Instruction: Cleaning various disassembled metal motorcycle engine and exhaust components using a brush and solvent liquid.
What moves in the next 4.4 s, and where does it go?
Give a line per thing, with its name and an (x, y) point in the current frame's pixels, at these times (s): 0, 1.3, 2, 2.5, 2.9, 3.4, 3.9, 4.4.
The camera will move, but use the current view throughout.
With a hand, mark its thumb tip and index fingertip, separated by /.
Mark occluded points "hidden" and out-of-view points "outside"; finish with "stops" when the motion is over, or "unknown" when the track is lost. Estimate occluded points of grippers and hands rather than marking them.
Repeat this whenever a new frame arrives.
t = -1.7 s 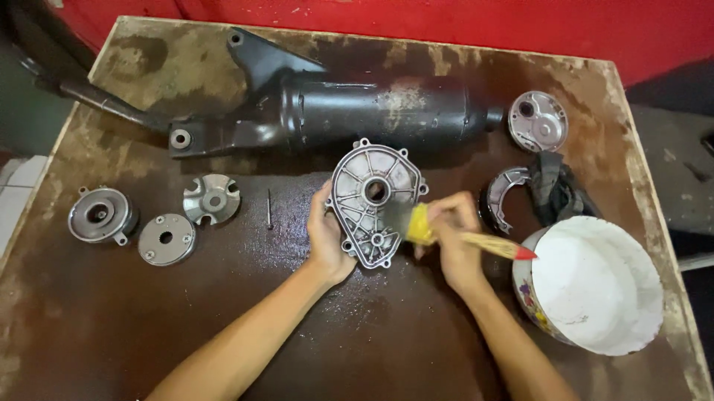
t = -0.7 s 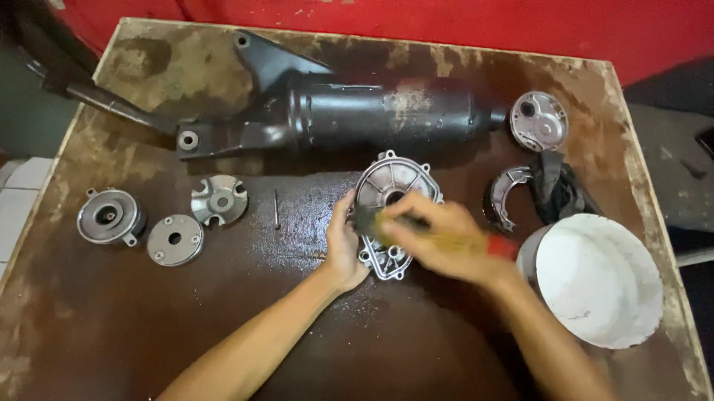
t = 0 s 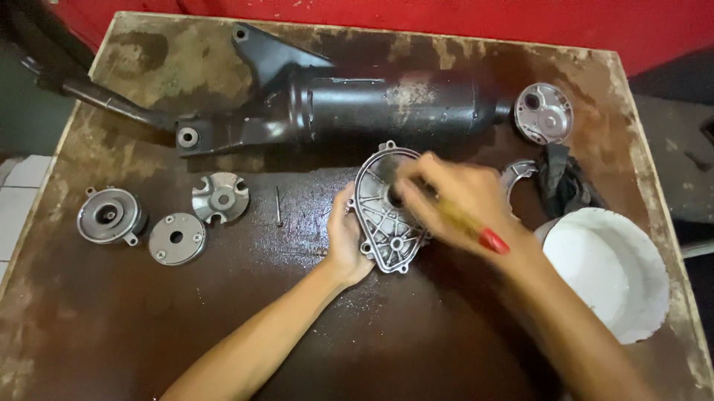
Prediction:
ribbed silver gearbox cover: (389, 207) (376, 190) (397, 204) (407, 212) (407, 220) (408, 224) (405, 218) (402, 214)
yellow paintbrush with red tip: (444, 208) (463, 241) (641, 258) (579, 279) (470, 233) (455, 232) (444, 238) (459, 250)
left hand: (350, 182)/(399, 189) (327, 178)/(378, 171) (352, 174)/(408, 170) (360, 178)/(418, 181) (366, 187)/(420, 195) (362, 191)/(409, 203) (359, 192)/(407, 204) (355, 183)/(410, 187)
right hand: (408, 179)/(414, 163) (418, 234)/(420, 220) (593, 256)/(599, 249) (497, 246)/(497, 230) (417, 230)/(417, 216) (404, 228)/(404, 222) (399, 223)/(400, 213) (408, 233)/(409, 218)

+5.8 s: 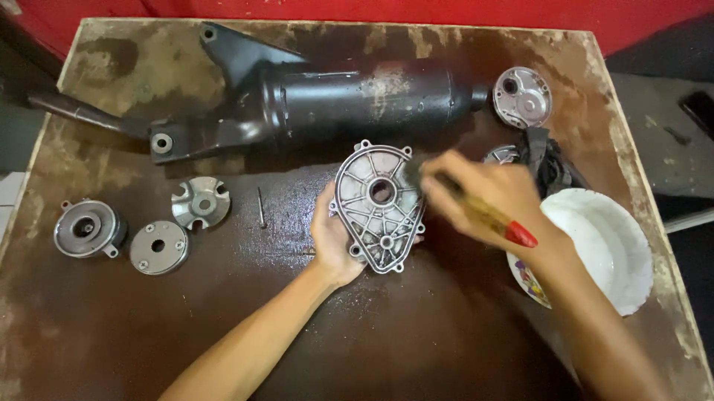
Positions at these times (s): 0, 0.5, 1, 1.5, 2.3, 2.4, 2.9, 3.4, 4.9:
yellow paintbrush with red tip: (471, 205) (442, 200) (438, 189) (455, 214) (465, 226) (457, 233) (435, 222) (455, 239) (451, 243)
left hand: (332, 184)/(393, 177) (336, 183)/(392, 183) (346, 187)/(394, 193) (338, 182)/(393, 184) (331, 184)/(385, 179) (331, 185)/(384, 181) (333, 184)/(387, 186) (331, 183)/(374, 180) (330, 183)/(377, 178)
right hand: (418, 206)/(420, 191) (391, 200)/(391, 186) (383, 193)/(384, 181) (398, 220)/(397, 207) (410, 218)/(413, 204) (411, 227)/(410, 215) (385, 218)/(382, 207) (409, 232)/(406, 224) (411, 219)/(408, 211)

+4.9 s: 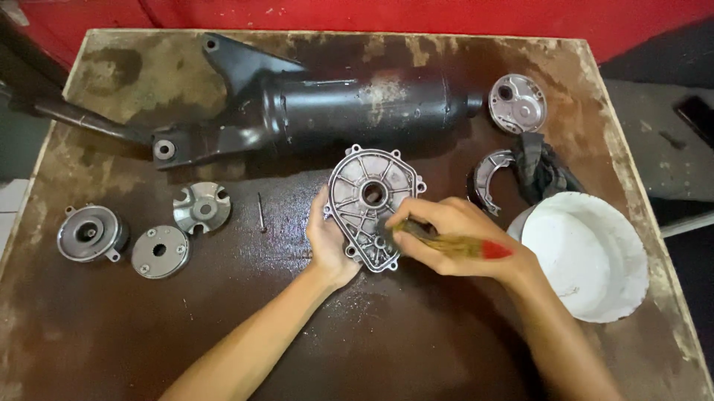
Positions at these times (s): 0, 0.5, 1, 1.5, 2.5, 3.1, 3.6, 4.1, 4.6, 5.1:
yellow paintbrush with red tip: (444, 242) (456, 241) (458, 239) (455, 238) (458, 232) (464, 217) stops
right hand: (404, 219)/(402, 211) (429, 220)/(423, 217) (425, 215)/(424, 217) (425, 214)/(423, 217) (429, 216)/(427, 218) (433, 203)/(430, 204) (427, 203)/(427, 199) (429, 207)/(427, 206) stops

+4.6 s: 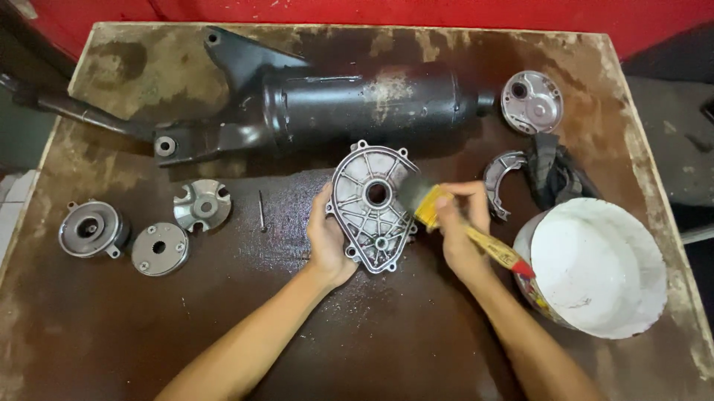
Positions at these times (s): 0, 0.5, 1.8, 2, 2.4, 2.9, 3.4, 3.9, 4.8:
ribbed silver gearbox cover: (375, 206) (376, 205) (375, 202) (377, 204) (376, 207) (377, 204) (378, 204) (377, 204) (389, 215)
yellow paintbrush with red tip: (466, 228) (466, 229) (457, 237) (467, 228) (457, 240) (465, 230) (458, 236) (458, 234) (448, 205)
left hand: (328, 187)/(370, 183) (327, 184)/(373, 183) (324, 184)/(364, 179) (329, 185)/(367, 181) (327, 186)/(365, 182) (329, 183)/(372, 181) (331, 183)/(373, 181) (330, 181)/(372, 181) (349, 193)/(393, 202)
right hand: (431, 212)/(432, 209) (431, 211)/(430, 210) (423, 213)/(425, 212) (432, 210)/(431, 211) (420, 216)/(421, 218) (424, 212)/(425, 215) (424, 211)/(424, 212) (423, 210)/(422, 211) (396, 193)/(397, 184)

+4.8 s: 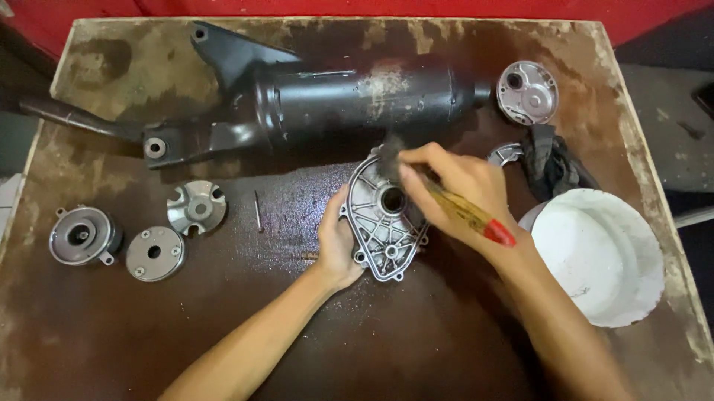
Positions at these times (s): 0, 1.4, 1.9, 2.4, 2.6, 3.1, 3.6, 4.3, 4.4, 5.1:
ribbed silver gearbox cover: (386, 214) (346, 251) (299, 239) (28, 400) stops
yellow paintbrush with red tip: (446, 200) (504, 282) (368, 249) (385, 245) (397, 249) (520, 195) (540, 217) (426, 266) (429, 246) (440, 243)
round metal housing with two tabs: (84, 236) (84, 236) (84, 236) (321, 158) (269, 155) (277, 211) (322, 204) (359, 213) (358, 216) (349, 207)
left hand: (345, 191)/(390, 199) (349, 191)/(371, 192) (287, 189)/(280, 183) (339, 171)/(323, 132) (296, 165)/(283, 114) (248, 180)/(291, 172) (301, 183)/(327, 164) (342, 191)/(370, 174) (344, 191)/(371, 172) (326, 188)/(356, 171)
right hand: (392, 191)/(393, 182) (445, 248)/(445, 235) (334, 236)/(335, 228) (352, 226)/(354, 222) (363, 230)/(366, 226) (479, 177)/(493, 161) (488, 193)/(492, 193) (402, 230)/(406, 228) (411, 211)/(416, 207) (422, 211)/(425, 207)

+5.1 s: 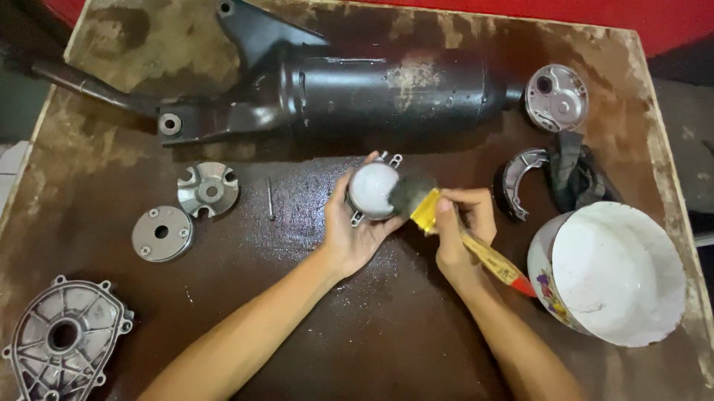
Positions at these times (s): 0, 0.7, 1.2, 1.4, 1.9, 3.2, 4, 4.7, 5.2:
yellow paintbrush with red tip: (460, 235) (465, 244) (458, 238) (459, 228) (459, 237) (443, 261) (455, 243) stops
round metal housing with two tabs: (375, 189) (390, 191) (382, 196) (384, 197) (386, 201) (376, 199) (378, 192) stops
left hand: (347, 170)/(379, 155) (364, 166)/(395, 152) (365, 172)/(387, 150) (375, 174)/(390, 149) (368, 177)/(397, 155) (350, 167)/(386, 156) (347, 162)/(385, 149) (354, 168)/(388, 156) (356, 166)/(390, 155)
right hand: (445, 201)/(448, 198) (430, 217)/(436, 213) (437, 204)/(437, 202) (446, 197)/(445, 187) (448, 202)/(445, 194) (412, 238)/(410, 229) (422, 215)/(422, 215) (420, 222)/(421, 223) (427, 219)/(429, 217)

